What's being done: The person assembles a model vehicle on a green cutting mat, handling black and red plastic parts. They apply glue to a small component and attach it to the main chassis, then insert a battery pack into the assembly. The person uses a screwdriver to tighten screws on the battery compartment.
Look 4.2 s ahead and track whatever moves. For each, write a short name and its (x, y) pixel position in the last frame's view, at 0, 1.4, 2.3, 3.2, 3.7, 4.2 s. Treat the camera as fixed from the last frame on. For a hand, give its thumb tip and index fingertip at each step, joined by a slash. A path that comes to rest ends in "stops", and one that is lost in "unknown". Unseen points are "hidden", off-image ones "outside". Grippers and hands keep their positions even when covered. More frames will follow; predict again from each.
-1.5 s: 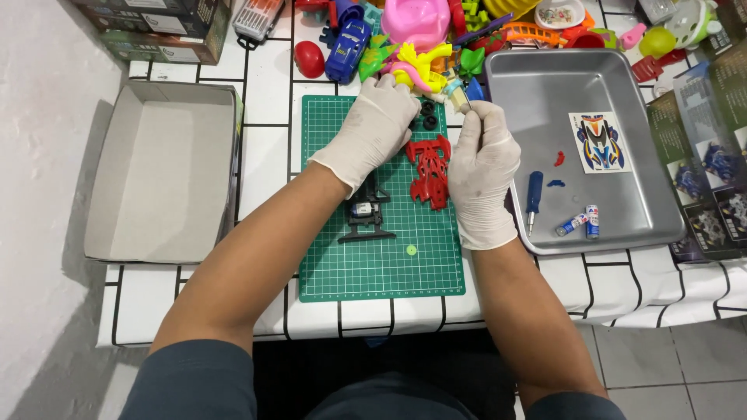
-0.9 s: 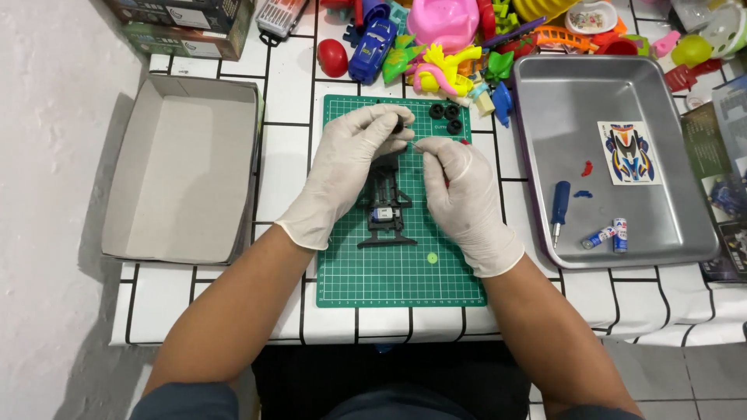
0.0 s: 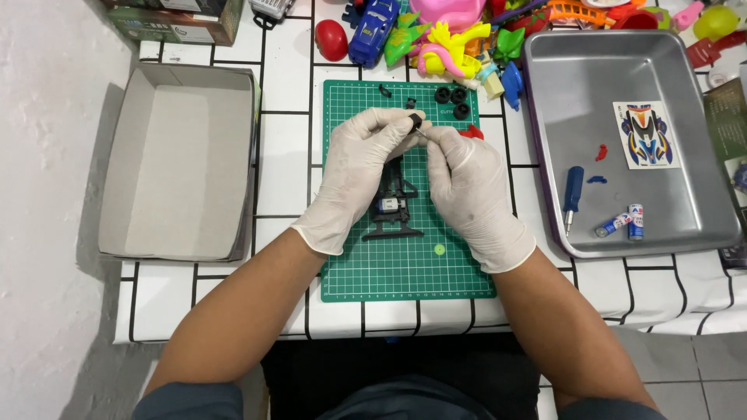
black toy car chassis with motor: (390, 198) (390, 198) (381, 175) (382, 160) (390, 268) (389, 268)
small black wheel: (416, 121) (427, 138) (488, 119) (503, 116) (475, 311) (452, 324)
thin metal axle rod: (424, 134) (438, 145) (514, 88) (533, 86) (462, 282) (428, 294)
left hand: (415, 119)/(419, 111) (428, 130)/(429, 131) (367, 146)/(378, 144) (357, 140)/(359, 144) (359, 259)/(359, 259) (402, 292)/(388, 240)
right hand: (437, 142)/(421, 137) (416, 146)/(427, 117) (484, 125)/(488, 99) (504, 122)/(510, 96) (466, 316)/(471, 286) (444, 323)/(443, 306)

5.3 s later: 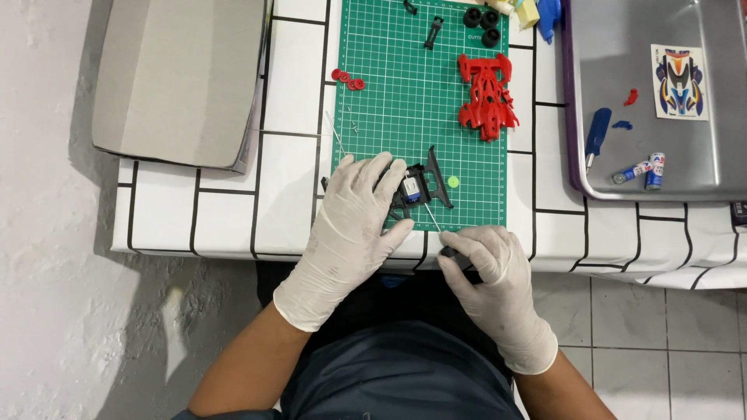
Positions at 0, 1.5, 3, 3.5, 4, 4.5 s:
small black wheel: (454, 255) (434, 224) stops
thin metal axle rod: (434, 219) (425, 195) stops
small lime green gear: (453, 182) (453, 182) hidden hidden (422, 156) (418, 167)
left hand: (411, 222)/(403, 165) (413, 221)/(408, 158) (414, 164)/(422, 154) (408, 169)/(403, 169) (429, 159)/(425, 152) (416, 170)/(421, 170)
right hand: (442, 252)/(447, 234) (419, 225)/(433, 211) (424, 225)/(436, 211) stops

